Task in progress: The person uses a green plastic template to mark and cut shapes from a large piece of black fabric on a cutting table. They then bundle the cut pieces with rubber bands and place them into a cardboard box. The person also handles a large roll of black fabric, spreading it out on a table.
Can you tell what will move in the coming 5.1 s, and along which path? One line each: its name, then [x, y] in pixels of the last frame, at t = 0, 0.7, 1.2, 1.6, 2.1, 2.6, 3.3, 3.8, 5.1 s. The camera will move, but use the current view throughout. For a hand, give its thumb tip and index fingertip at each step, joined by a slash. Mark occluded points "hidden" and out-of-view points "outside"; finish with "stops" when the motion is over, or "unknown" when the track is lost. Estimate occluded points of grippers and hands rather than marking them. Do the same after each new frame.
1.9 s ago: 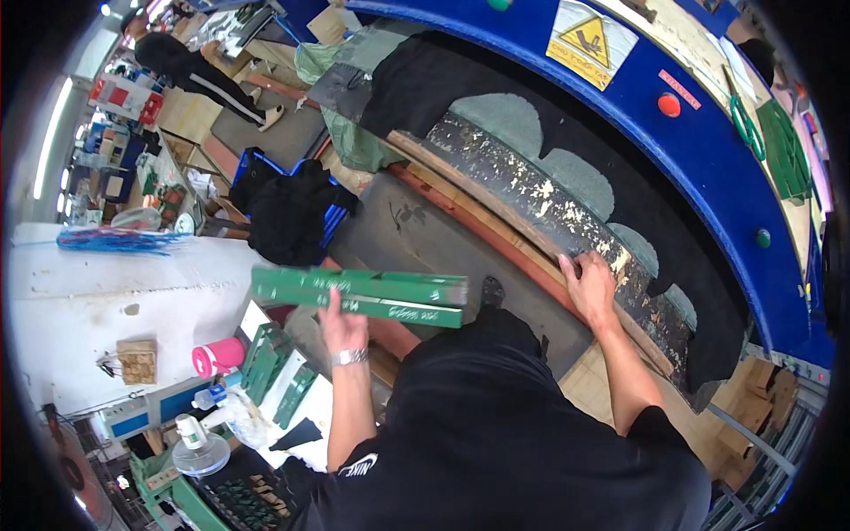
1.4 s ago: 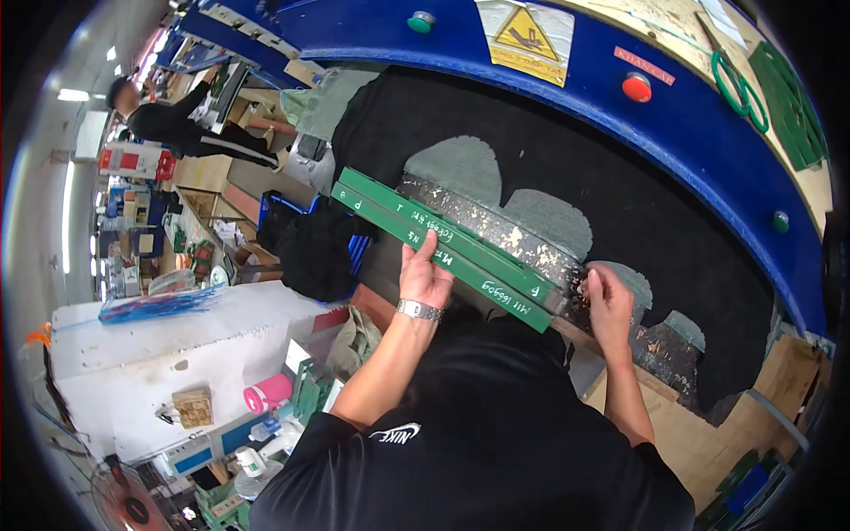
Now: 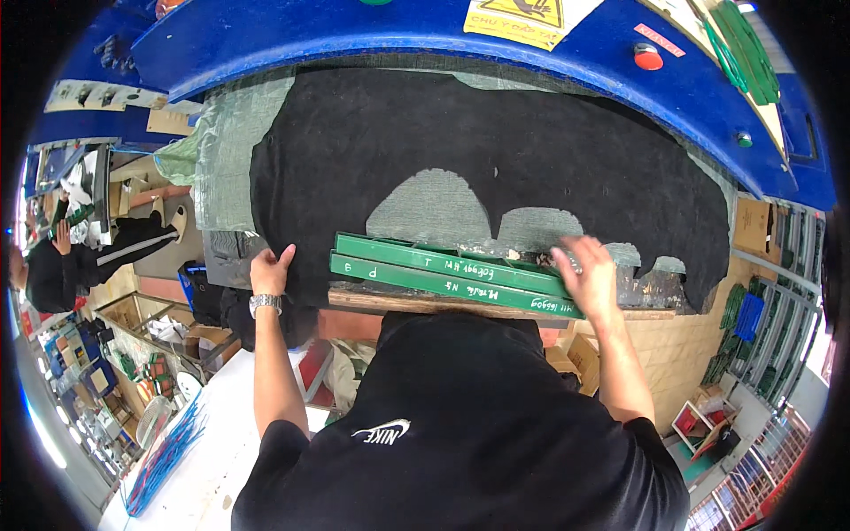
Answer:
green metal cutting die: [452, 262] [452, 262] [452, 262] [452, 262] [452, 262] [452, 262] [452, 262] [433, 259] [476, 127]
large black fabric sheet: [491, 153] [467, 159] [464, 165] [466, 163] [465, 161] [458, 166] [455, 152] [437, 160] [449, 150]
left hand: [293, 249]/[274, 266] [273, 259]/[252, 278] [271, 139]/[248, 140] [338, 85]/[312, 86] [298, 75]/[290, 66] [263, 243]/[236, 246] [281, 257]/[269, 257] [280, 259]/[266, 267] [332, 253]/[315, 233]
right hand: [556, 253]/[566, 245] [499, 245]/[504, 242] [497, 191]/[509, 194] [490, 180]/[511, 186] [491, 179]/[513, 185] [415, 102]/[437, 91] [428, 72]/[435, 63] [493, 278]/[506, 270] [522, 149]/[536, 148]

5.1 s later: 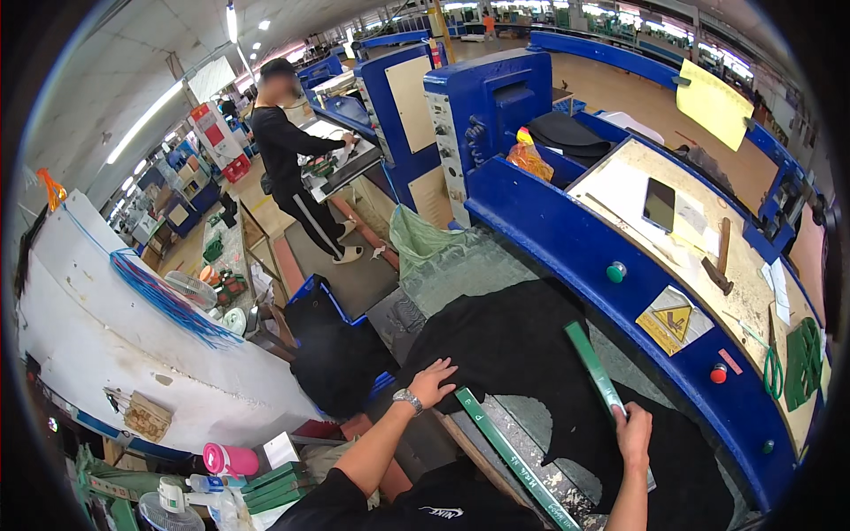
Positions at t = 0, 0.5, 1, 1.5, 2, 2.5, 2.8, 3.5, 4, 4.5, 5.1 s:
green metal cutting die: [600, 382] [610, 426] [614, 434] [639, 459] [660, 481] [655, 519] [604, 451] [537, 378] [547, 384] stops
left hand: [454, 388]/[456, 368] [451, 387]/[454, 368] [485, 404]/[488, 385] [479, 409]/[483, 387] [468, 366]/[469, 346] [467, 367]/[469, 344] [474, 360]/[481, 337] [469, 357]/[471, 338] [466, 350]/[466, 332] stops
right hand: [616, 409]/[624, 414] [616, 445]/[623, 449] [604, 461]/[630, 432] [634, 488]/[658, 449] [685, 463]/[687, 493] [676, 503]/[677, 502] [601, 490]/[618, 443] [589, 433]/[611, 395] [619, 446]/[624, 442] [617, 444]/[625, 438] [542, 490]/[551, 489]

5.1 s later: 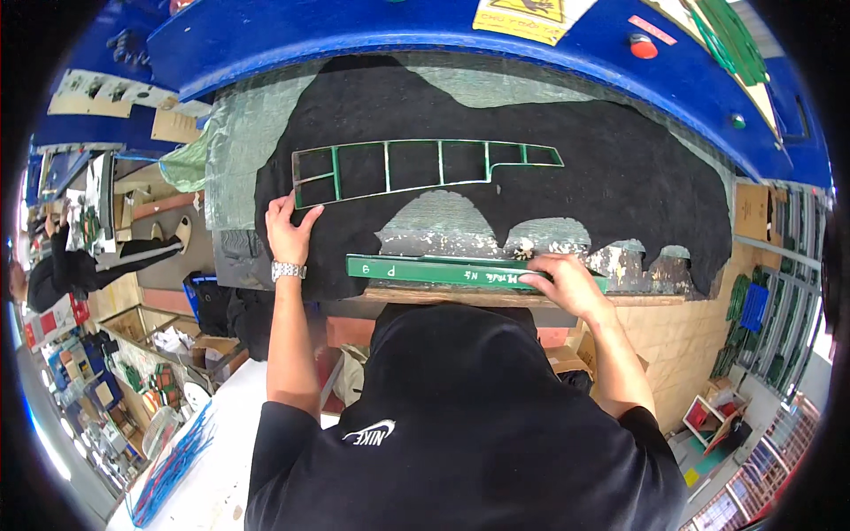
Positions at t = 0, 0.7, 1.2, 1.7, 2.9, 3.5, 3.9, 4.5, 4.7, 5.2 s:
green metal cutting die: [425, 163] [424, 161] [425, 161] [419, 135] [410, 143] stops
green metal cutting die: [474, 273] [474, 271] [474, 268] [474, 269] [479, 267] [479, 267] [478, 270] [579, 197] [576, 178] [558, 167]
left hand: [320, 210]/[297, 191] [332, 207]/[299, 168] [359, 204]/[352, 140] [357, 182]/[342, 125] [323, 206]/[298, 191] [395, 243]/[389, 211] [470, 275]/[464, 264] [578, 196]/[570, 198] [574, 170]/[567, 158] [469, 211]/[457, 185]
right hand: [525, 280]/[532, 270] [524, 279]/[530, 267] [525, 277]/[530, 264] [525, 280]/[531, 263] [530, 132]/[545, 116] [593, 198]/[602, 186] [615, 276]/[633, 262] [630, 210]/[615, 202] [632, 197]/[619, 191] [625, 178]/[614, 193]

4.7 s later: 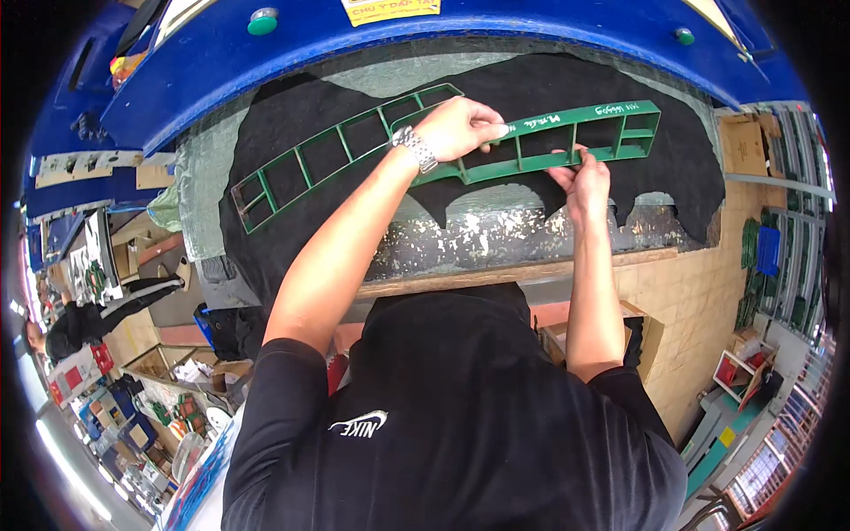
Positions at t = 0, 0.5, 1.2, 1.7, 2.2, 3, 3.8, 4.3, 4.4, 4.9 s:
green metal cutting die: [531, 143] [510, 136] [492, 127] [487, 129] [484, 129] [476, 133] hidden hidden hidden hidden
sliding cutting board with wooden edge: [452, 232] [452, 232] [452, 232] [452, 232] [452, 232] [452, 232] [450, 149] [427, 133] [428, 131] [444, 154]
left hand: [500, 133]/[495, 123] [406, 199]/[391, 176] [383, 180]/[377, 175] [375, 182]/[367, 174] [371, 185]/[365, 179] [372, 205]/[355, 190] [434, 207]/[423, 190] [433, 189]/[425, 170] [436, 187]/[425, 168] [444, 196]/[426, 191]
right hand: [587, 150]/[573, 147] [580, 132]/[572, 150] [563, 124]/[551, 135] [555, 124]/[548, 139] [601, 121]/[616, 112] [588, 131]/[606, 110] [683, 91]/[672, 100] [558, 191]/[566, 169] [558, 188]/[566, 167] [556, 207]/[564, 192]

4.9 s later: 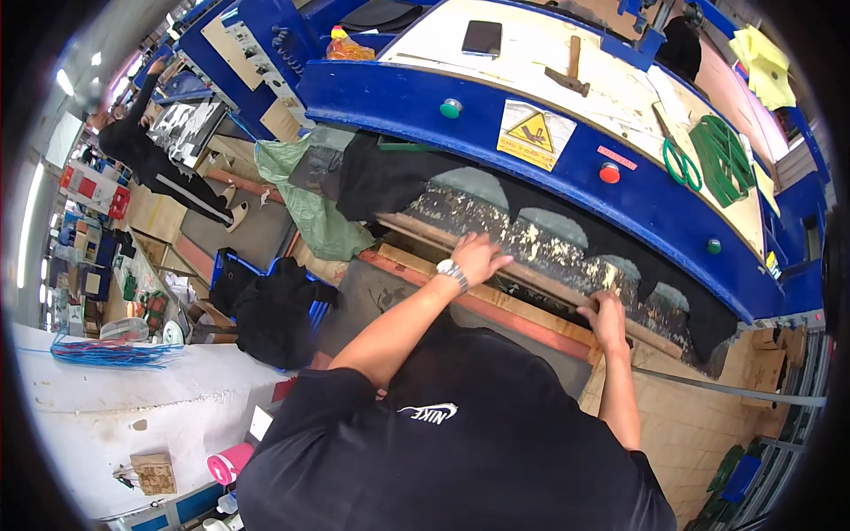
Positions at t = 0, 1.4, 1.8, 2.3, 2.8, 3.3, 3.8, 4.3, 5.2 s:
green metal cutting die: [405, 146] [405, 146] [405, 146] [405, 146] [405, 146] [405, 146] [415, 185] [446, 175] [441, 218]
green metal cutting die: hidden [530, 360] [537, 343] stops
large black fabric sheet: [521, 194] [505, 259] [502, 267] [408, 226] stops
long black fabric strip: hidden [550, 249] [550, 249] [550, 246] [475, 203] [342, 215] [323, 202] stops
sliding cutting board with wooden edge: [518, 239] [481, 307] stops
left hand: [508, 260]/[495, 255] [458, 248]/[447, 239] [454, 245]/[443, 243] [526, 273]/[509, 232] [467, 295]/[464, 280] [322, 281]/[326, 280] [306, 251]/[308, 246] [383, 196]/[372, 189] [343, 163]/[346, 159]
right hand: [582, 310]/[592, 301] [553, 387]/[563, 344] [546, 315]/[551, 287] [530, 254]/[535, 248] [492, 102]/[502, 104] [388, 129]/[394, 129] [434, 213]/[429, 169] [491, 225]/[476, 163] [445, 208]/[447, 199]

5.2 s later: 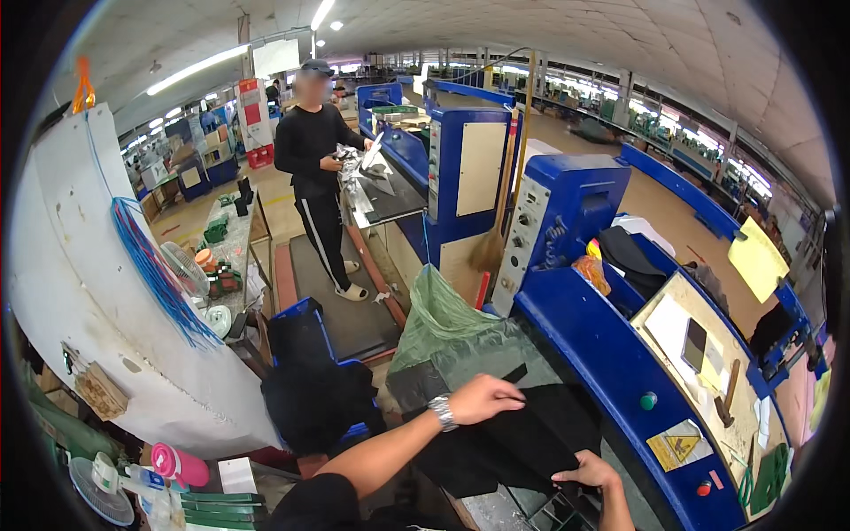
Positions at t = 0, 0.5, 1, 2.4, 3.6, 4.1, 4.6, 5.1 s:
green metal cutting die: [564, 510] [535, 489] [535, 489] hidden hidden hidden hidden hidden
long black fabric strip: [445, 405] [445, 405] [439, 419] outside outside outside outside outside
long black fabric strip: [531, 445] [446, 426] [446, 430] outside outside outside outside outside
left hand: [516, 408]/[517, 400] [358, 422]/[351, 427] [373, 448]/[373, 447] outside/[439, 530] unknown
right hand: [552, 478]/[555, 469] [540, 406]/[542, 411] [522, 372]/[532, 371] outside outside outside outside outside

